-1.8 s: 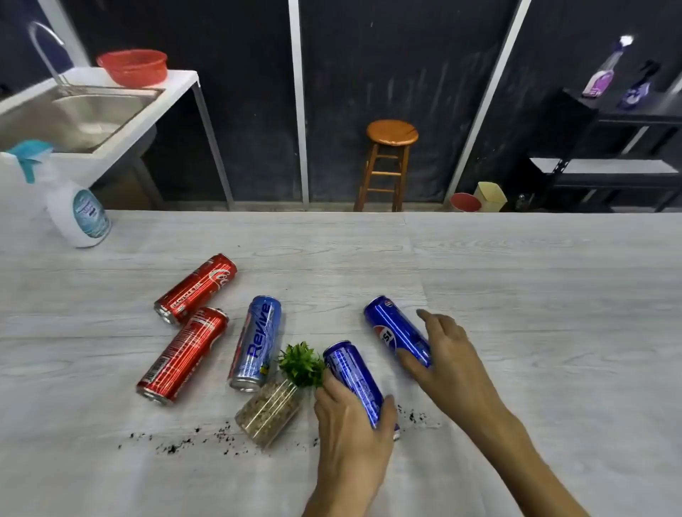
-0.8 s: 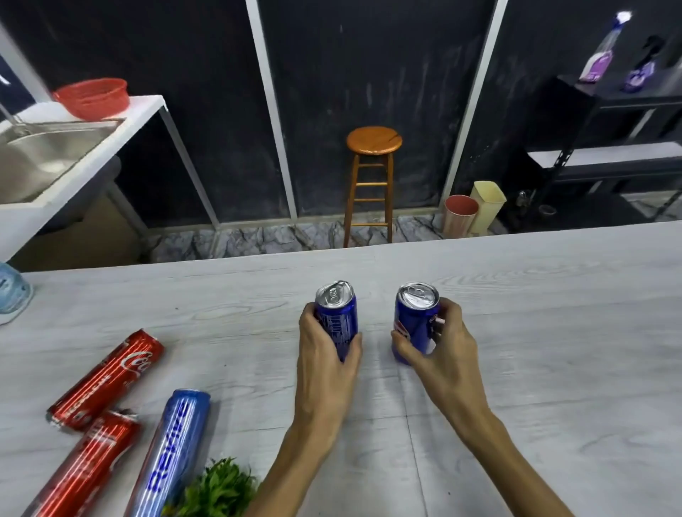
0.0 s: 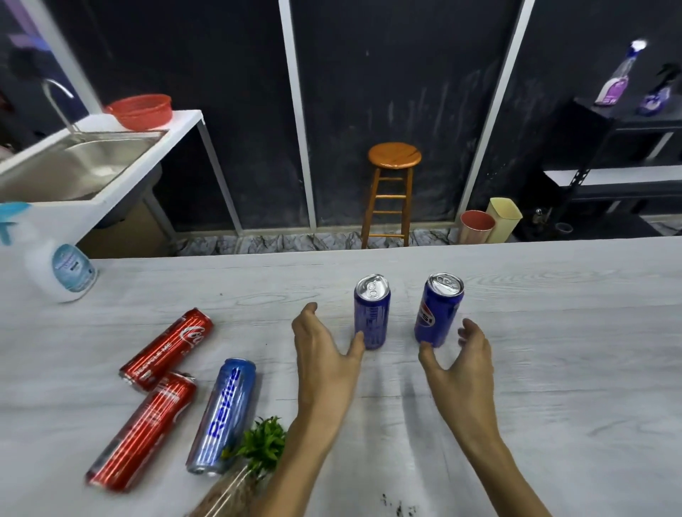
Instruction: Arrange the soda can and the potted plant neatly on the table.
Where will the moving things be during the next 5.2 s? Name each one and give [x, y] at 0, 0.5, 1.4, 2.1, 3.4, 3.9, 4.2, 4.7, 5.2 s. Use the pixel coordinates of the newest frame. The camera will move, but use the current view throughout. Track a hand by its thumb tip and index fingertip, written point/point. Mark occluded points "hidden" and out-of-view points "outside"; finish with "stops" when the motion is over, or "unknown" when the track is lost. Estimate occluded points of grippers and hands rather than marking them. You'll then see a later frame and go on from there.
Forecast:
red Coca-Cola can: [166, 349] [166, 349] [191, 318] [270, 319] [259, 313] stops
light blue Revive can: [223, 416] [223, 416] [235, 382] [328, 339] [313, 320] stops
red Coca-Cola can: [142, 431] [142, 431] [142, 431] [142, 431] [150, 422] [172, 417] [219, 402] [453, 382] [521, 330]
small potted plant: [245, 473] [245, 473] [245, 473] [245, 473] [238, 482] [242, 446] [297, 412] [540, 387] [577, 348]
left hand: [359, 330]/[314, 300] [200, 340]/[184, 322] [206, 321]/[192, 303] [294, 325]/[266, 305] [176, 424]/[152, 392] [195, 424]/[174, 399] [246, 411]/[228, 375] [476, 392]/[439, 345] [538, 341]/[498, 301]
right hand: [422, 346]/[465, 319] [248, 370]/[290, 339] [222, 360]/[244, 369] [312, 343]/[343, 308] [204, 483]/outside [214, 455]/[244, 473] [269, 429]/[314, 410] [511, 413]/[545, 386] [548, 367]/[573, 348]

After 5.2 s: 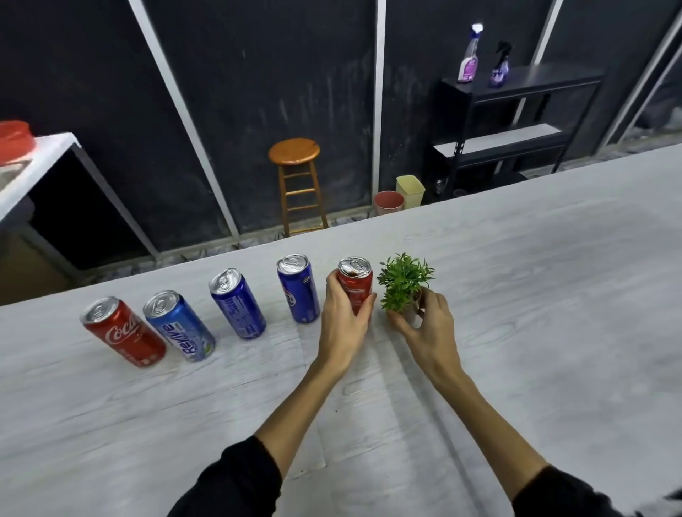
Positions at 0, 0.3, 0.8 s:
left hand: [376, 294]/[343, 268] [369, 299]/[339, 277] [292, 391]/[274, 362]
right hand: [391, 314]/[410, 293] [388, 315]/[409, 294] [322, 392]/[348, 350]

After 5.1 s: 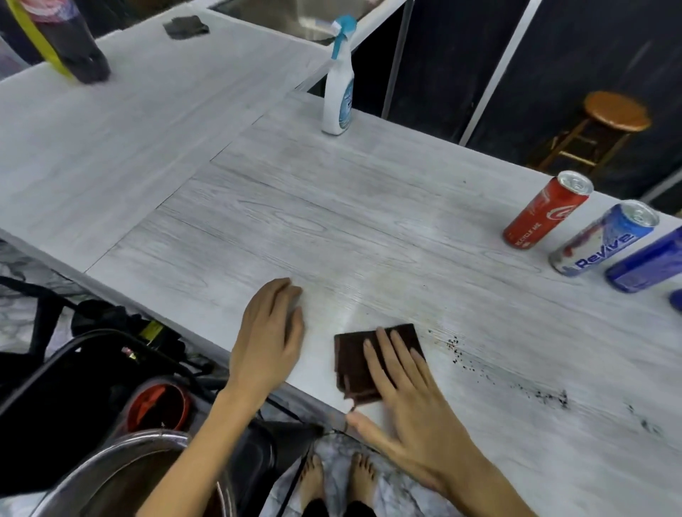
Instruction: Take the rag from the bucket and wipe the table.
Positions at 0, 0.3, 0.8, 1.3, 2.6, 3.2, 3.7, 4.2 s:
dark brown rag: [378, 362] [356, 325] [343, 318] [340, 291] [345, 321] [401, 349] [478, 375] [491, 354]
left hand: [295, 312]/[296, 292] [294, 308]/[295, 293] [287, 301]/[295, 293] [258, 304]/[253, 278] [246, 307]/[241, 279] [283, 320]/[286, 297] [368, 350]/[358, 313] [371, 350]/[360, 312]
right hand: [350, 410]/[372, 339] [316, 359]/[344, 302] [316, 343]/[335, 297] [310, 314]/[331, 271] [319, 346]/[337, 299] [382, 376]/[396, 324] [457, 405]/[465, 350] [470, 383]/[474, 330]

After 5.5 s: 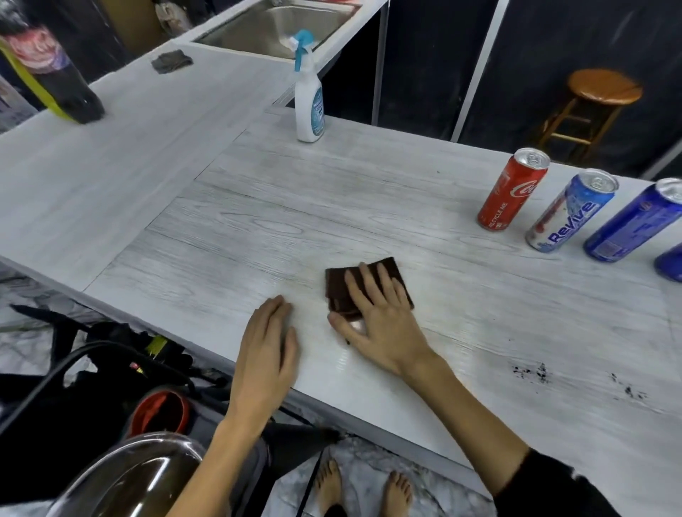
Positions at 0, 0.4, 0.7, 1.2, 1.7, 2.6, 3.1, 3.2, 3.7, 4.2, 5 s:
dark brown rag: [368, 289] [409, 314] [370, 376] [435, 399] [479, 401] [501, 322] [489, 322] [454, 300] [441, 297] [426, 309] [380, 292]
left hand: [291, 331]/[287, 306] [285, 330]/[285, 306] [287, 330]/[286, 307] [357, 361]/[356, 333] [411, 372]/[404, 341] [406, 377]/[389, 340] [352, 362]/[336, 328] [351, 360]/[336, 326] [312, 336]/[304, 307] [275, 313]/[271, 286] [258, 313]/[257, 289]
right hand: [333, 316]/[351, 271] [375, 341]/[397, 291] [339, 425]/[357, 356] [397, 440]/[416, 374] [447, 444]/[454, 375] [469, 348]/[474, 298] [464, 344]/[465, 297] [421, 322]/[431, 279] [408, 316]/[423, 276] [401, 333]/[416, 290] [348, 315]/[366, 275]

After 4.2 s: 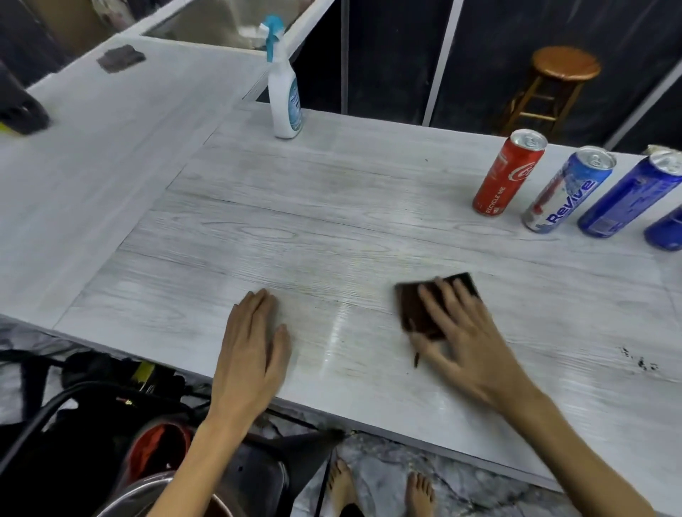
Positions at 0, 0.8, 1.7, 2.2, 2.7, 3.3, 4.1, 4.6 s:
dark brown rag: [439, 306] [390, 293] [304, 369] [363, 382] [439, 415] [530, 436] [512, 366] [499, 428]
left hand: [280, 328]/[270, 298] [261, 331]/[256, 303] [228, 346]/[228, 315] [287, 355]/[285, 324] [360, 377]/[352, 343] [387, 391]/[377, 355] [357, 387]/[341, 353] [358, 385]/[347, 349]
right hand: [417, 335]/[425, 286] [360, 322]/[371, 276] [275, 424]/[278, 356] [336, 437]/[336, 363] [415, 479]/[407, 394] [523, 503]/[505, 417] [502, 408]/[483, 343] [497, 488]/[478, 412]

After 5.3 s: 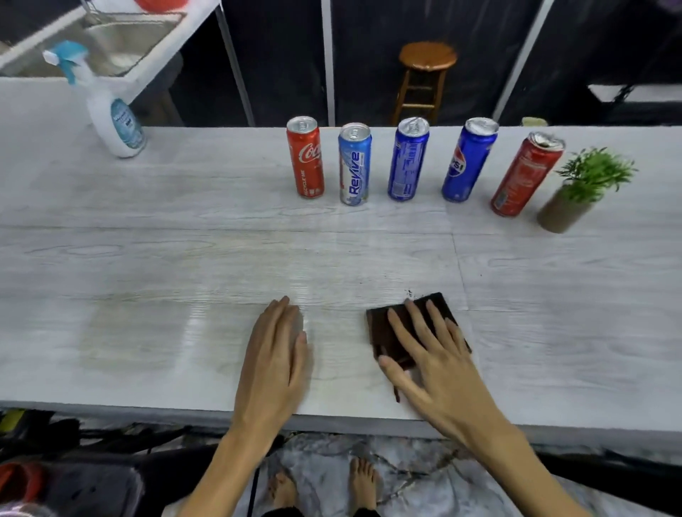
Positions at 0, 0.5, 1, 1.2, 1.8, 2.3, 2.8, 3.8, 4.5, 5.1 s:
dark brown rag: [416, 330] [472, 317] [415, 377] [442, 307] [407, 332] [429, 385] [472, 407] [444, 329] [385, 350] [374, 280]
left hand: [302, 334]/[295, 307] [316, 327]/[308, 300] [292, 335]/[284, 308] [289, 341]/[281, 311] [254, 355]/[250, 327] [310, 348]/[307, 319] [374, 339]/[372, 308] [365, 336]/[362, 307] [317, 345]/[313, 315] [281, 349]/[276, 318]
right hand: [386, 360]/[394, 308] [440, 341]/[452, 295] [390, 426]/[393, 357] [410, 331]/[421, 285] [382, 368]/[386, 312] [406, 433]/[410, 365] [440, 458]/[451, 387] [408, 361]/[419, 309] [354, 399]/[360, 334] [341, 309]/[352, 267]

